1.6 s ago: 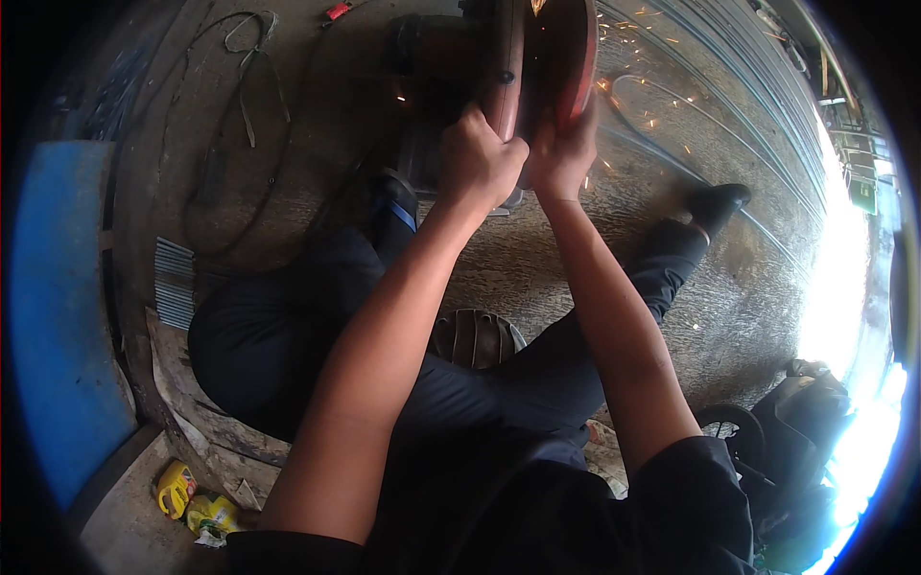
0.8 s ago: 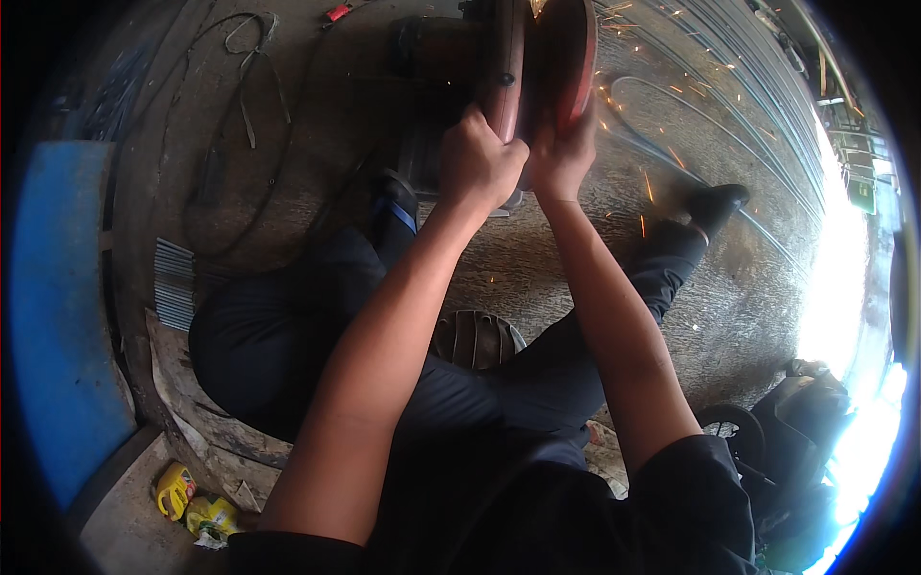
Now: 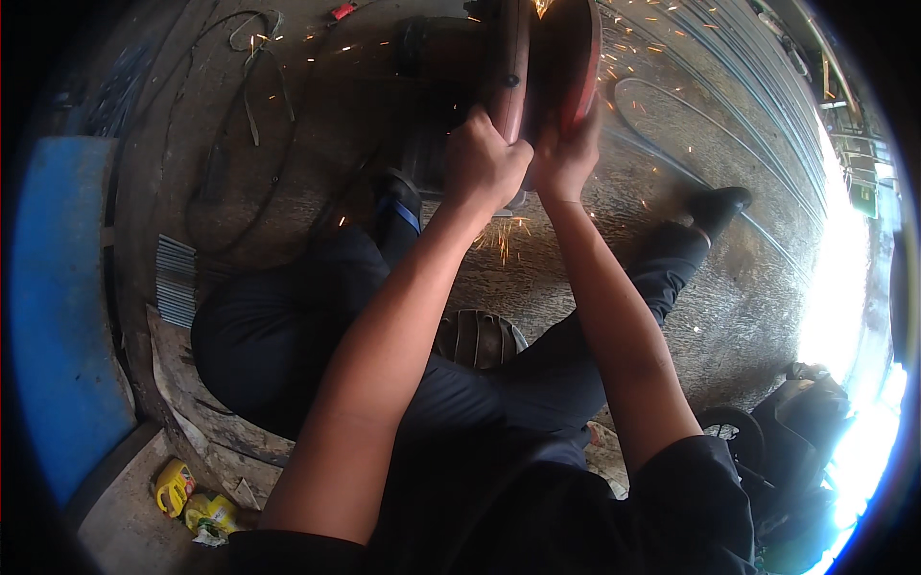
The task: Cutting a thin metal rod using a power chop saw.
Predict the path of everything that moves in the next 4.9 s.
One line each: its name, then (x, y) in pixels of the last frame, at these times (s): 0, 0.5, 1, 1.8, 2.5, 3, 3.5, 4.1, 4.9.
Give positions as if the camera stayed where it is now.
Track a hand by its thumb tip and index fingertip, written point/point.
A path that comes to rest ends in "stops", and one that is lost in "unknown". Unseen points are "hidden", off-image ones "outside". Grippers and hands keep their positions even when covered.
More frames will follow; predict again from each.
red chop saw: (541, 72) (542, 71) (541, 72) (523, 67) (533, 40) (529, 39) (530, 37) (534, 34) (540, 41)
left hand: (514, 142)/(495, 126) (515, 142)/(495, 124) (515, 144)/(495, 126) (523, 109)/(500, 88) (558, 2)/(543, 1) outside/(537, 3) outside/(537, 1) outside outside/(555, 3)
right hand: (550, 114)/(595, 93) (548, 113)/(596, 95) (548, 115)/(595, 95) (552, 188)/(575, 175) (458, 205)/(457, 206) (474, 210)/(470, 207) (449, 224)/(463, 220) (405, 251)/(399, 240) (490, 214)/(484, 209)

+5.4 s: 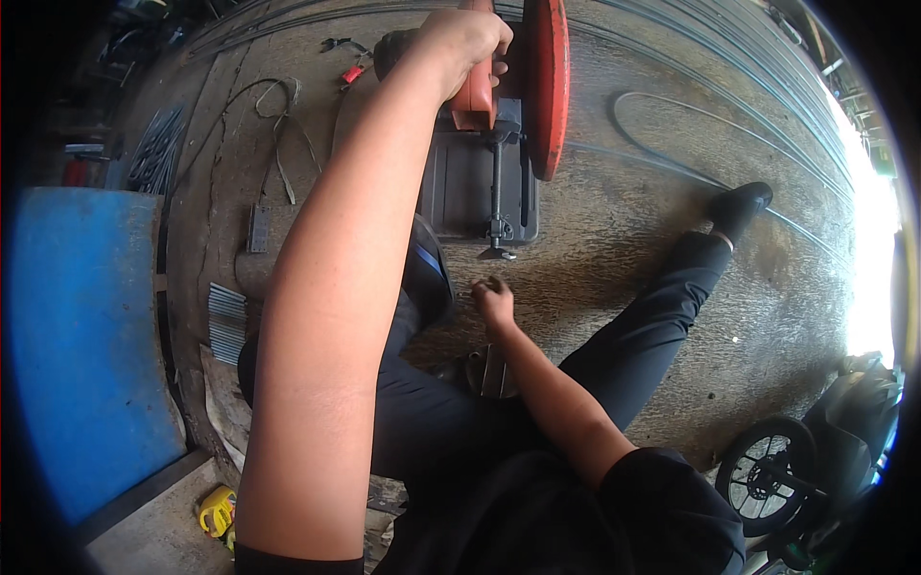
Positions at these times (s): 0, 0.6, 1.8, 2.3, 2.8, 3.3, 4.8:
red chop saw: (524, 78) (528, 79) (532, 79) (532, 77) (544, 89) (544, 89) (486, 74)
short metal rod: hidden hidden hidden hidden (432, 144) (411, 146) (579, 231)
left hand: (505, 42)/(502, 46) (507, 45)/(504, 52) (509, 48)/(503, 53) (479, 21)/(457, 41) (410, 154)/(413, 164) (382, 140)/(388, 142) (476, 32)/(461, 30)
right hand: (474, 282)/(483, 276) (504, 249)/(496, 252) (508, 247)/(499, 245) (492, 265)/(489, 259) (525, 269)/(519, 271) (459, 262)/(456, 250) (576, 208)/(558, 220)

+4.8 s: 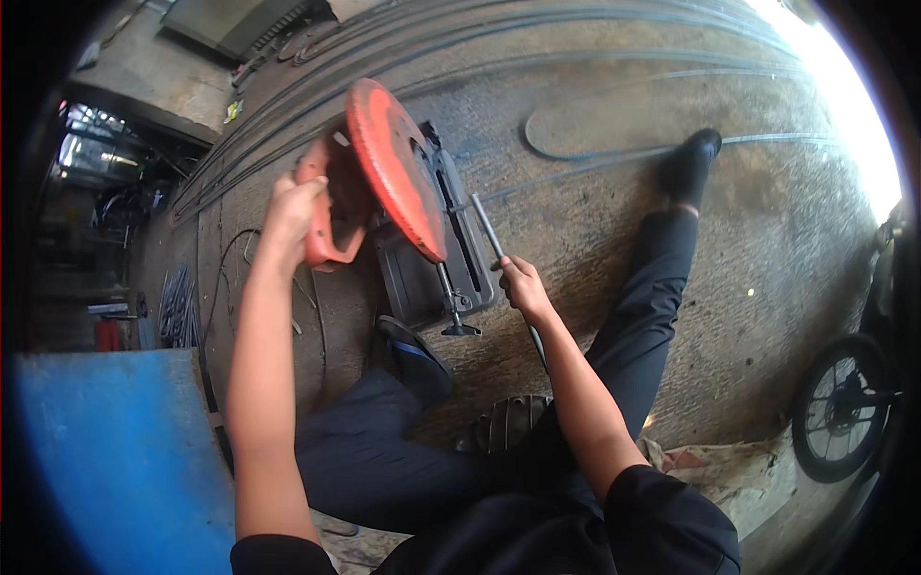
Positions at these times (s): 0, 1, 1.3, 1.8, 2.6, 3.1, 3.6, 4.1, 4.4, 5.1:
short metal rod: (514, 280) (493, 283) (491, 285) (491, 286) (494, 277) (491, 281) (488, 284) stops
right hand: (505, 259)/(496, 276) (479, 274)/(477, 286) (475, 275)/(477, 286) (477, 277)/(484, 286) (483, 272)/(480, 260) (478, 275)/(479, 277) (474, 268)/(469, 283) (466, 275)/(468, 290) (467, 279)/(474, 288) (475, 278)/(477, 275)

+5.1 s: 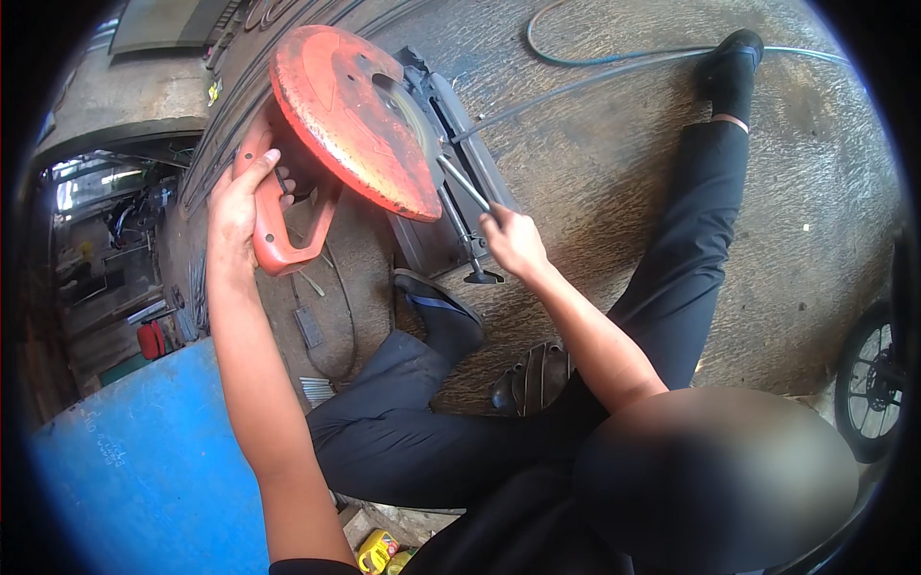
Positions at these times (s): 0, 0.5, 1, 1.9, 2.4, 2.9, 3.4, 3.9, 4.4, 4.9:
right hand: (491, 217)/(493, 212) (490, 215)/(482, 228) (485, 219)/(489, 224) (488, 210)/(481, 232) (482, 216)/(488, 226) (491, 211)/(492, 217) (483, 213)/(476, 228) (482, 217)/(487, 225) (484, 217)/(491, 216) (488, 212)/(485, 223)

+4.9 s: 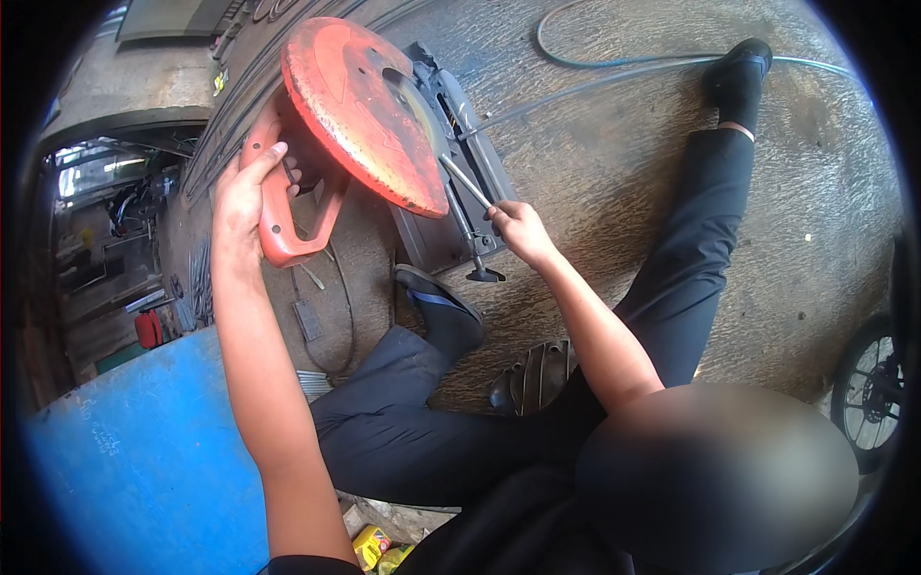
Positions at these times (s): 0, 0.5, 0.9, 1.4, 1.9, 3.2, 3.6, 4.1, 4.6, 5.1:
short metal rod: (507, 223) (510, 225) (511, 222) (505, 226) (508, 227) (507, 227) (512, 218) (507, 227) (528, 204) (549, 165)
right hand: (493, 210)/(489, 221) (491, 216)/(495, 211) (499, 207)/(492, 215) (488, 213)/(486, 216) (488, 217)/(492, 210) (489, 219)/(493, 214) (501, 205)/(490, 210) (490, 217)/(490, 213) (506, 188)/(513, 201) (509, 160)/(527, 166)

